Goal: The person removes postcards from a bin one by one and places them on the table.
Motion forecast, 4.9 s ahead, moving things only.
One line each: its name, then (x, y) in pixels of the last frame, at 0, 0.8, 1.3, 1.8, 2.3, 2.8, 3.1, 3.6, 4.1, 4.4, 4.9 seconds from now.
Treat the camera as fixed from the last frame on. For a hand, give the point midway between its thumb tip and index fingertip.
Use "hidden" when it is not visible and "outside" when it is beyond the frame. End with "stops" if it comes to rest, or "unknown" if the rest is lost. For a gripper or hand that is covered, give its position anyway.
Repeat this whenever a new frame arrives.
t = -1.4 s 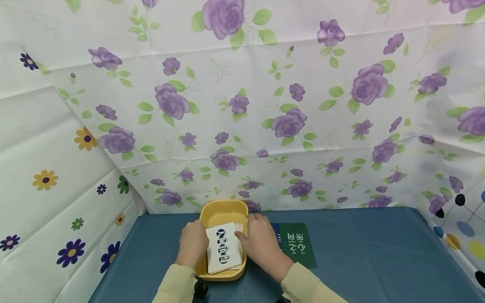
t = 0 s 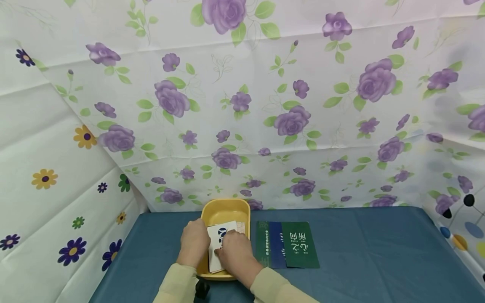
white postcard with round blue lettering: (222, 246) (221, 246) (221, 246) (221, 247) (221, 244) (224, 238) (225, 233) (235, 224) (260, 220) (288, 218) (312, 229)
right hand: (221, 243) (222, 245) (228, 233) (226, 239) (224, 237) (229, 231) (230, 226) (242, 219) (266, 217) (293, 212) (316, 225)

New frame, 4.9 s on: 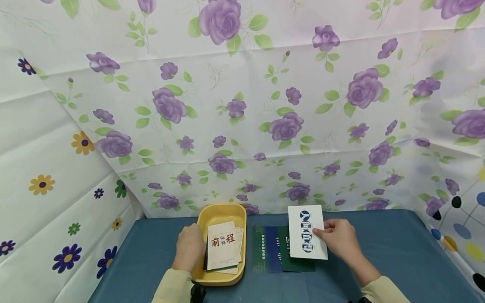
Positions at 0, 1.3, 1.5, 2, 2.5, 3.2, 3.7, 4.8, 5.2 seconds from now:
white postcard with round blue lettering: (307, 231) (311, 244) stops
right hand: (311, 228) (315, 242) (315, 243) (315, 244) (314, 244) (306, 232) (276, 219) (216, 235) (218, 239)

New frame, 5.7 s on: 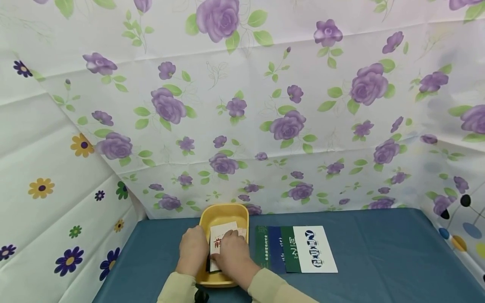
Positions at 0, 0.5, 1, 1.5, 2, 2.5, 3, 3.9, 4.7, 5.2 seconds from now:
pale pink postcard with red characters: (221, 244) (220, 244) (219, 242) (219, 243) (218, 245) (220, 242) (224, 235) (242, 224) (270, 216) (289, 215)
right hand: (219, 242) (222, 244) (223, 245) (227, 235) (226, 241) (226, 239) (229, 233) (248, 220) (276, 216) (295, 216)

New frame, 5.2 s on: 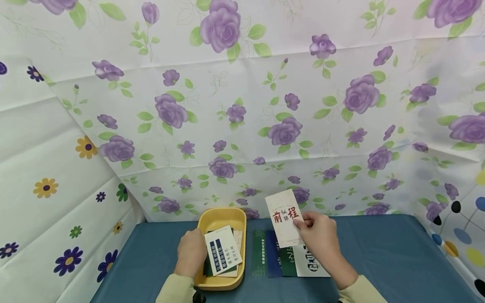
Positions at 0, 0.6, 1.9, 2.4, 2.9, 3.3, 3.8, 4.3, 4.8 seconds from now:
pale pink postcard with red characters: (286, 219) (307, 222) (324, 248) (324, 249) (324, 251) (325, 252) (325, 253) (322, 253) (326, 253)
right hand: (291, 219) (314, 222) (329, 248) (329, 251) (331, 254) (331, 253) (331, 252) (316, 236) (271, 230)

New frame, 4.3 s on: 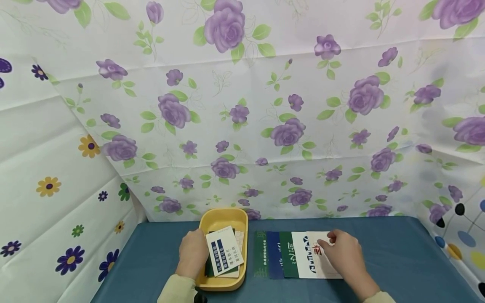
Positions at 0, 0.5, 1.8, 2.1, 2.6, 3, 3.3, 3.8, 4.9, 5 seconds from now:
white postcard with two blue text bars: (224, 251) (224, 251) (220, 250) (220, 249) (219, 249) (218, 251) (218, 251) (219, 254) (232, 236) (236, 234)
right hand: (318, 237) (273, 231) (220, 245) (221, 249) (222, 247) (222, 247) (223, 245) (224, 248) (238, 232) (241, 230)

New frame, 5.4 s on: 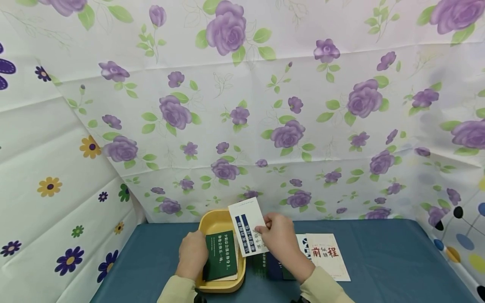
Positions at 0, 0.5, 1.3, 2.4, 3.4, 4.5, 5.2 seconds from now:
white postcard with two blue text bars: (249, 227) (268, 223) (301, 223) (347, 245) (340, 253) (338, 256) (338, 257)
right hand: (254, 225) (274, 221) (306, 223) (351, 245) (344, 254) (342, 256) (340, 250)

